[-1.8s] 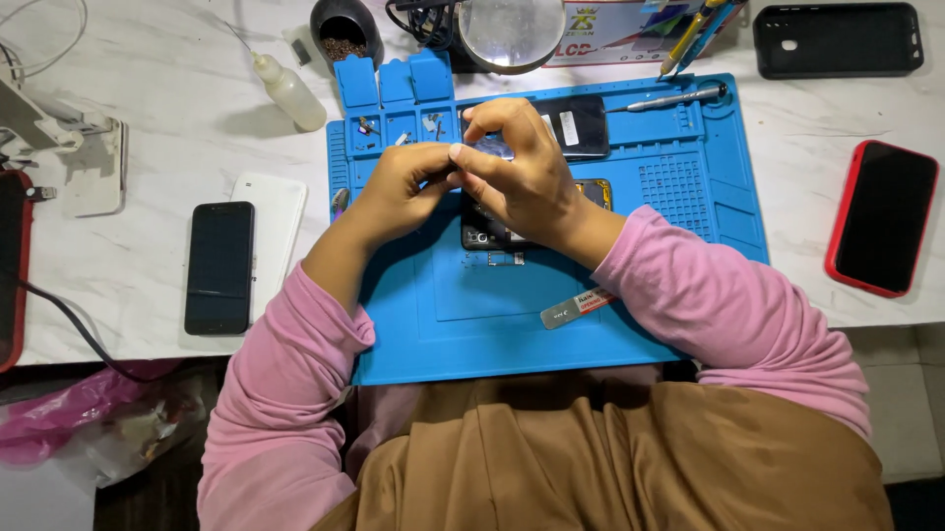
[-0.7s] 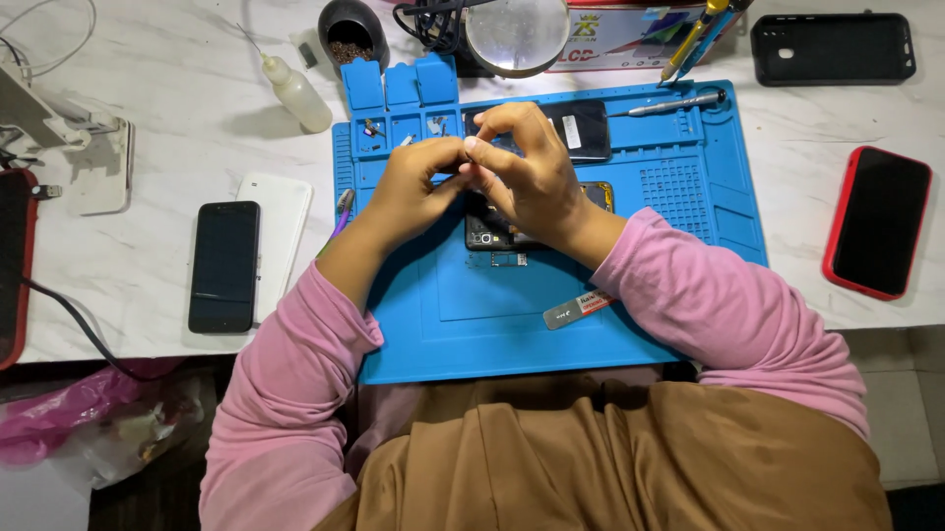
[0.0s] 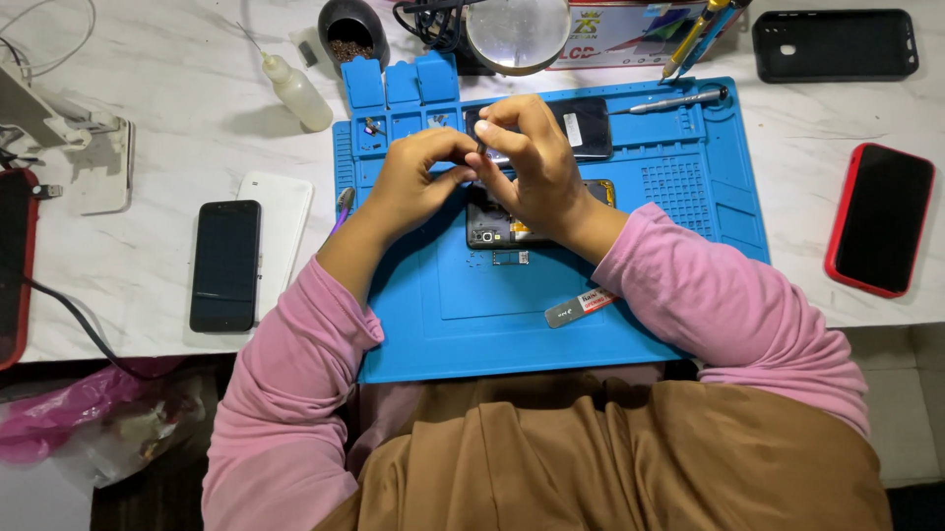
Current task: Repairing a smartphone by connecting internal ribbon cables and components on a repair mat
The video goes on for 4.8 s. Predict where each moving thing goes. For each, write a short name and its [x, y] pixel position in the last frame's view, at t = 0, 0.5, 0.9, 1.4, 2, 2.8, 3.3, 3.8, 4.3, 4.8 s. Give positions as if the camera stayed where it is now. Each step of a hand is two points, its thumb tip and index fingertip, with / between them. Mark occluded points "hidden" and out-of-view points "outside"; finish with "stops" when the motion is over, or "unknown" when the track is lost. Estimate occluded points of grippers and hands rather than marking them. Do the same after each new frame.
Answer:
gray precision screwdriver: [481, 143] [476, 145] [470, 159] [474, 157] [468, 166] [516, 143] [572, 130] [550, 108] [537, 114] [530, 101]
left hand: [476, 168]/[475, 164] [485, 172]/[471, 154] [487, 163]/[479, 163] [462, 182]/[460, 177] [470, 172]/[459, 175] [473, 173]/[461, 178] [473, 161]/[466, 166] [495, 235]/[482, 239] [456, 151]/[427, 170] [430, 127]/[410, 150]
right hand: [474, 157]/[483, 131] [467, 163]/[472, 129] [464, 171]/[463, 145] [473, 165]/[467, 140] [462, 178]/[455, 139] [509, 159]/[538, 96] [556, 146]/[608, 80] [536, 120]/[577, 69] [525, 115]/[539, 91] [516, 103]/[533, 80]

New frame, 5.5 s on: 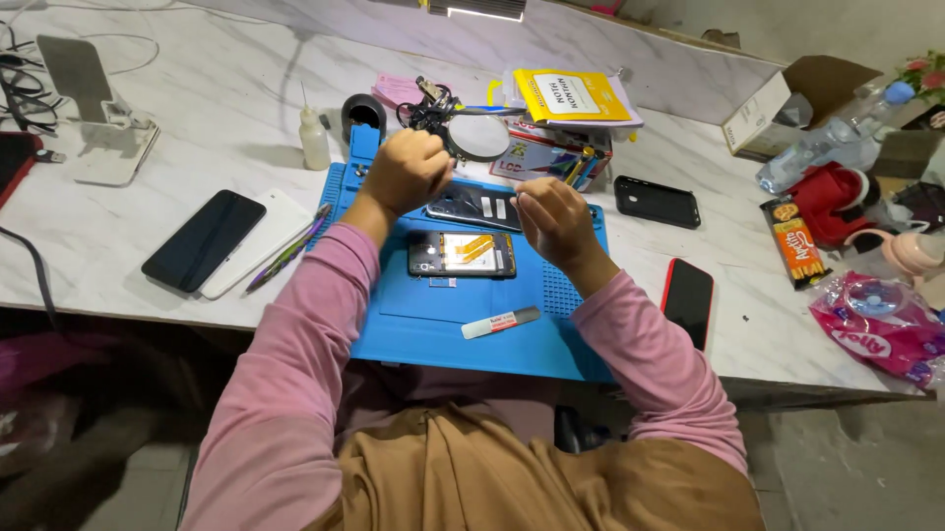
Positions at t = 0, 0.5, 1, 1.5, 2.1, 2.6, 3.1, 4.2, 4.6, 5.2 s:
gray precision screwdriver: [514, 189] [533, 204] [530, 200] [528, 203] [526, 200] [520, 202] [520, 199] [524, 203] stops
left hand: [451, 158]/[433, 170] [488, 183]/[470, 193] [478, 194]/[479, 195] [491, 208]/[483, 208] [504, 223]/[497, 215] [505, 227]/[496, 217] [507, 228]/[502, 220] [518, 221]/[519, 215] [514, 223]/[516, 217] [517, 222]/[524, 212]
right hand: [516, 199]/[513, 200] [514, 215]/[544, 180] [519, 207]/[541, 174] [514, 210]/[537, 175] [515, 209]/[542, 184] [524, 200]/[533, 184] [516, 205]/[526, 187] [529, 201]/[536, 186] stops

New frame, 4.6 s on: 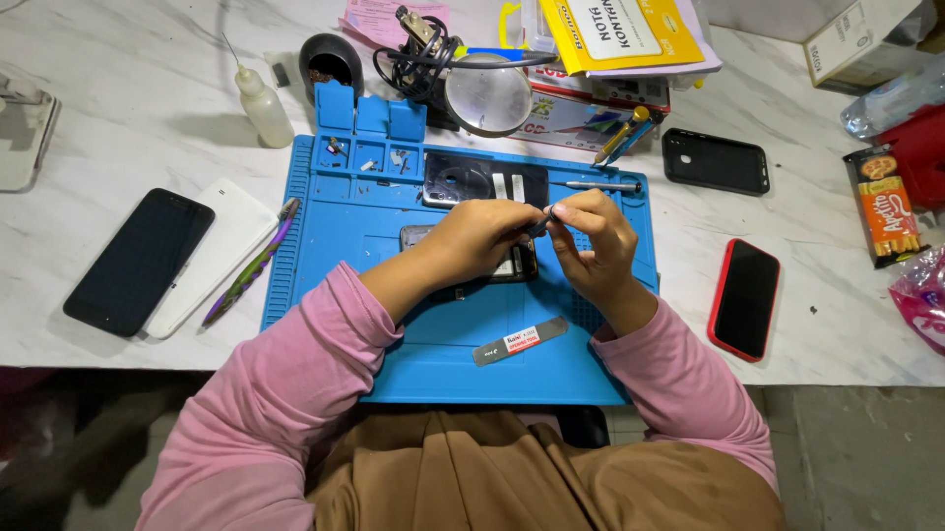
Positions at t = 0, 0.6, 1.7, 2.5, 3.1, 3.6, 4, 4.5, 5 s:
left hand: [530, 237]/[533, 230] [535, 237]/[544, 226] [527, 233]/[540, 221] [532, 232]/[544, 217] [534, 232]/[539, 217] [528, 258]/[524, 222] [490, 300]/[508, 225] [492, 292]/[515, 228] [487, 292]/[512, 224]
right hand: [552, 221]/[554, 210] [555, 222]/[560, 210] [543, 211]/[548, 199] [545, 213]/[550, 203] [552, 202]/[561, 192] [543, 207]/[562, 196] [543, 217]/[564, 192] [542, 209]/[563, 175] [541, 219]/[559, 186]

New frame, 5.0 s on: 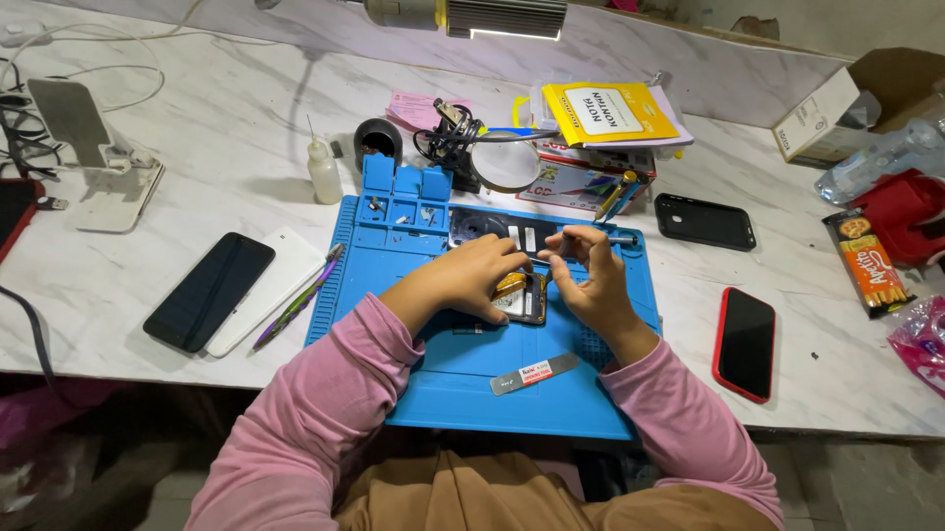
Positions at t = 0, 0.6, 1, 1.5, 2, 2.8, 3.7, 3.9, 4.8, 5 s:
gray precision screwdriver: [554, 264] [557, 264] [559, 262] [558, 260] [560, 262] [561, 262] [557, 254] [558, 256] [567, 247] [565, 247]
right hand: [550, 257]/[564, 229] [556, 253]/[570, 229] [563, 253]/[576, 237] [558, 262]/[569, 242] [560, 255]/[580, 239] [561, 248]/[569, 237] [549, 256]/[564, 225] [560, 251]/[568, 219] [566, 245]/[588, 221] [561, 246]/[584, 221]

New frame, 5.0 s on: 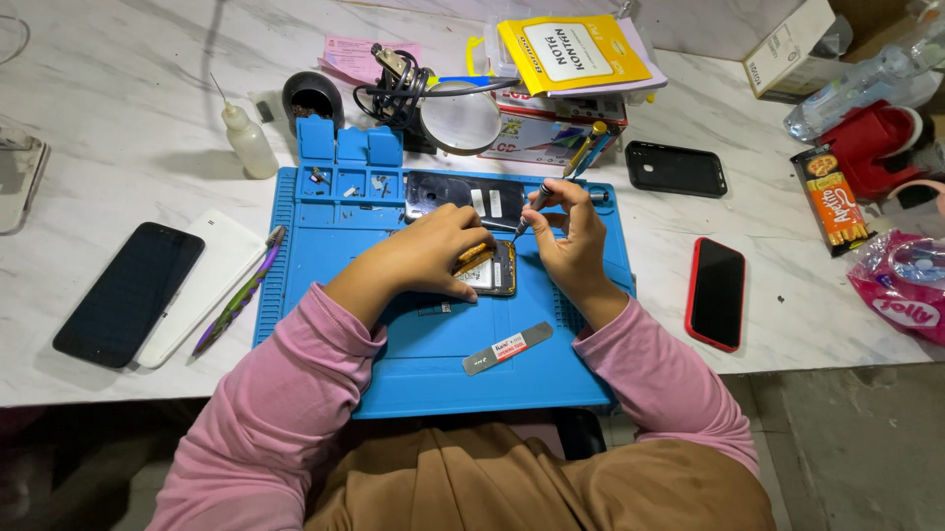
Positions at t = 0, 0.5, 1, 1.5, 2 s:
right hand: [528, 211]/[551, 182] [521, 212]/[546, 189] [508, 224]/[531, 194] [514, 219]/[535, 188] [516, 219]/[534, 199]

